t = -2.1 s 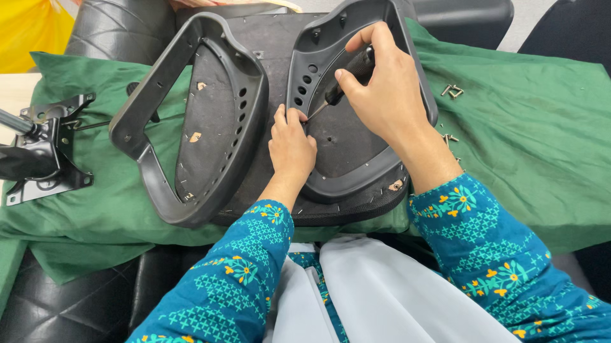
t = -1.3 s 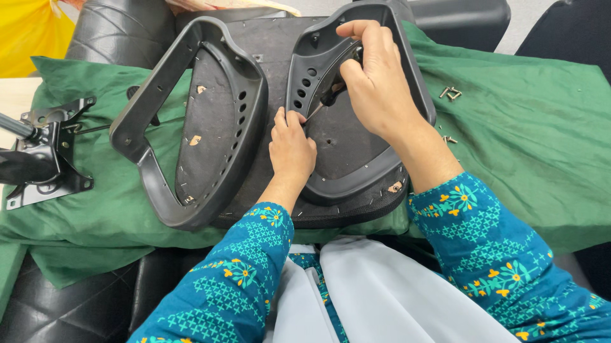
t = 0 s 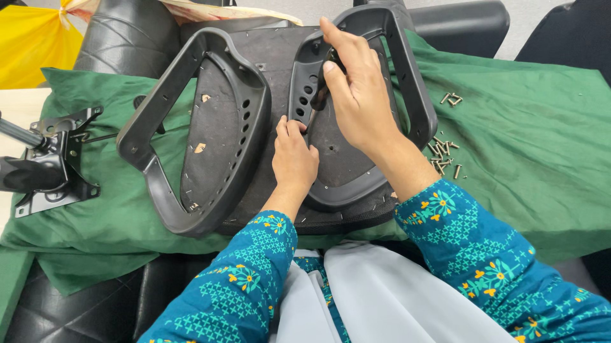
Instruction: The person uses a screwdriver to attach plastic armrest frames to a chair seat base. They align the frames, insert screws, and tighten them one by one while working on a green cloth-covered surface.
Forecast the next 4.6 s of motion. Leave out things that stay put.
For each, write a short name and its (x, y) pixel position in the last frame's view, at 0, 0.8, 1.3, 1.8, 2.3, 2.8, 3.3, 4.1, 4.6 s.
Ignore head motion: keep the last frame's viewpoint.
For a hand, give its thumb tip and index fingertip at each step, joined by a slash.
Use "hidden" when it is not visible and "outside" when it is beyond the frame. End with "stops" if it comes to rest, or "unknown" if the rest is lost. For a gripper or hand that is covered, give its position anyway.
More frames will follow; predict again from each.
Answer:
right hand: (330, 66)/(325, 21) (319, 66)/(314, 37) (328, 62)/(311, 33) (333, 64)/(316, 27) (328, 68)/(313, 37) (320, 68)/(308, 42) (311, 71)/(302, 43) (319, 61)/(304, 35) (315, 71)/(304, 47)

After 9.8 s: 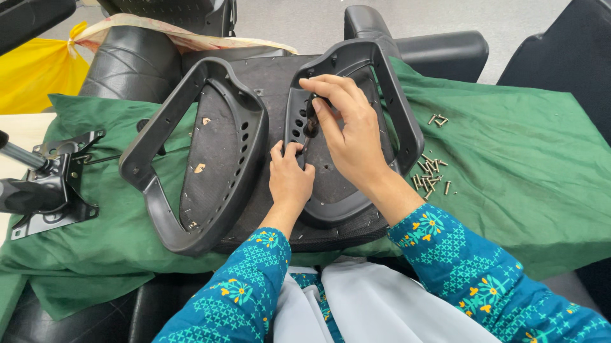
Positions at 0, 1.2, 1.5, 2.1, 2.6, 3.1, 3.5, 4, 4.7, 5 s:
left hand: (309, 167)/(300, 148) (305, 154)/(305, 149) (304, 154)/(305, 149) (312, 148)/(307, 141) (310, 147)/(307, 139) (306, 146)/(308, 137) (304, 147)/(310, 137) (306, 147)/(309, 140) (308, 146)/(302, 143) (307, 146)/(303, 142)
right hand: (317, 101)/(304, 81) (322, 103)/(311, 81) (319, 101)/(308, 82) (315, 105)/(310, 89) (334, 97)/(325, 79) (333, 99)/(330, 77) (338, 100)/(330, 67) (334, 96)/(327, 66) (338, 96)/(332, 67) (332, 94)/(327, 69)

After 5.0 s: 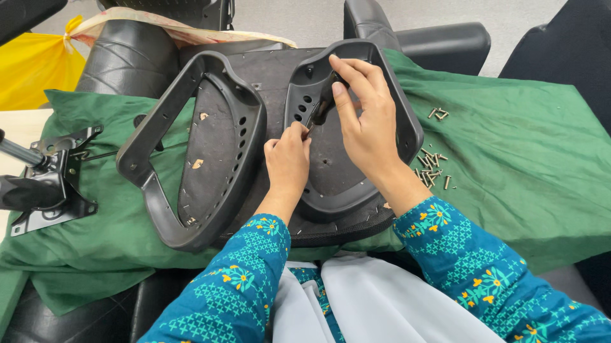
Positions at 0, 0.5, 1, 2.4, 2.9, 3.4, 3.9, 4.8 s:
right hand: (336, 84)/(331, 58) (344, 82)/(336, 64) (337, 85)/(343, 62) (329, 86)/(326, 62) (341, 86)/(330, 63) (342, 88)/(328, 59) (336, 92)/(324, 65) (323, 94)/(318, 71)

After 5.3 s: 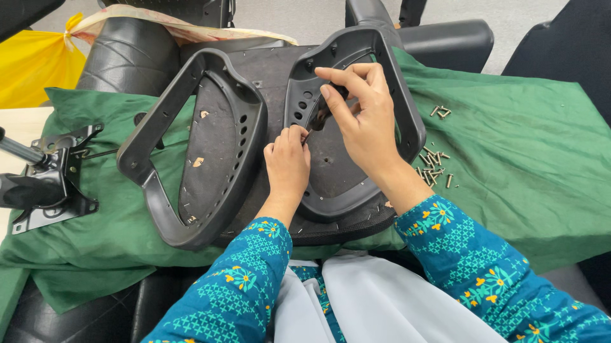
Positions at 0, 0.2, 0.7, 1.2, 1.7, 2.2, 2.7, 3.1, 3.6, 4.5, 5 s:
black-handled screwdriver: (321, 115) (323, 114) (322, 116) (320, 116) (338, 120) (389, 110) (389, 129) (371, 102) (370, 104) (369, 101) (367, 121)
black plastic armrest frame: (303, 109) (303, 109) (303, 109) (303, 109) (303, 109) (301, 115) (302, 134) (307, 135) stops
left hand: (306, 145)/(304, 136) (306, 146)/(304, 136) (303, 150)/(300, 134) (307, 153)/(297, 144) (306, 152)/(293, 137) (306, 145)/(274, 130) (318, 178)/(280, 151) (327, 178)/(288, 160) (323, 176)/(287, 163) (324, 176)/(288, 163) (322, 177)/(287, 148)
right hand: (325, 89)/(320, 69) (331, 86)/(324, 63) (329, 91)/(322, 71) (324, 93)/(317, 71) (341, 108)/(354, 91) (394, 126)/(404, 109) (369, 127)/(373, 136) (355, 106)/(365, 102) (355, 106)/(359, 106) (356, 102)/(360, 106) (351, 124)/(353, 127)

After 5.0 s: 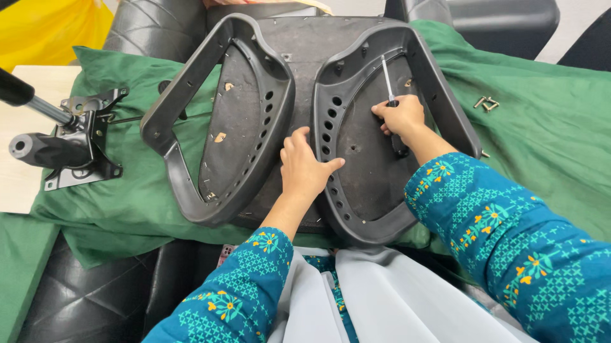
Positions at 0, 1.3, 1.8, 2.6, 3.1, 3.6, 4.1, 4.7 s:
black-handled screwdriver: (393, 107) (374, 134) (373, 128) (373, 131) (373, 133) (367, 137) (381, 120) (366, 64)
black plastic armrest frame: (329, 125) (340, 85) stops
left hand: (339, 166)/(304, 133) (346, 113)/(342, 113) (331, 88)/(327, 87) (333, 98)/(333, 99) (334, 120)/(331, 112) (329, 137)/(335, 99) (328, 136)/(334, 99) (340, 147)/(329, 125)
right hand: (375, 109)/(378, 112) (361, 116)/(351, 126) (360, 116)/(352, 125) (358, 118)/(351, 128) (357, 122)/(352, 131) (353, 139)/(357, 126) (385, 130)/(390, 93) (370, 43)/(394, 28)

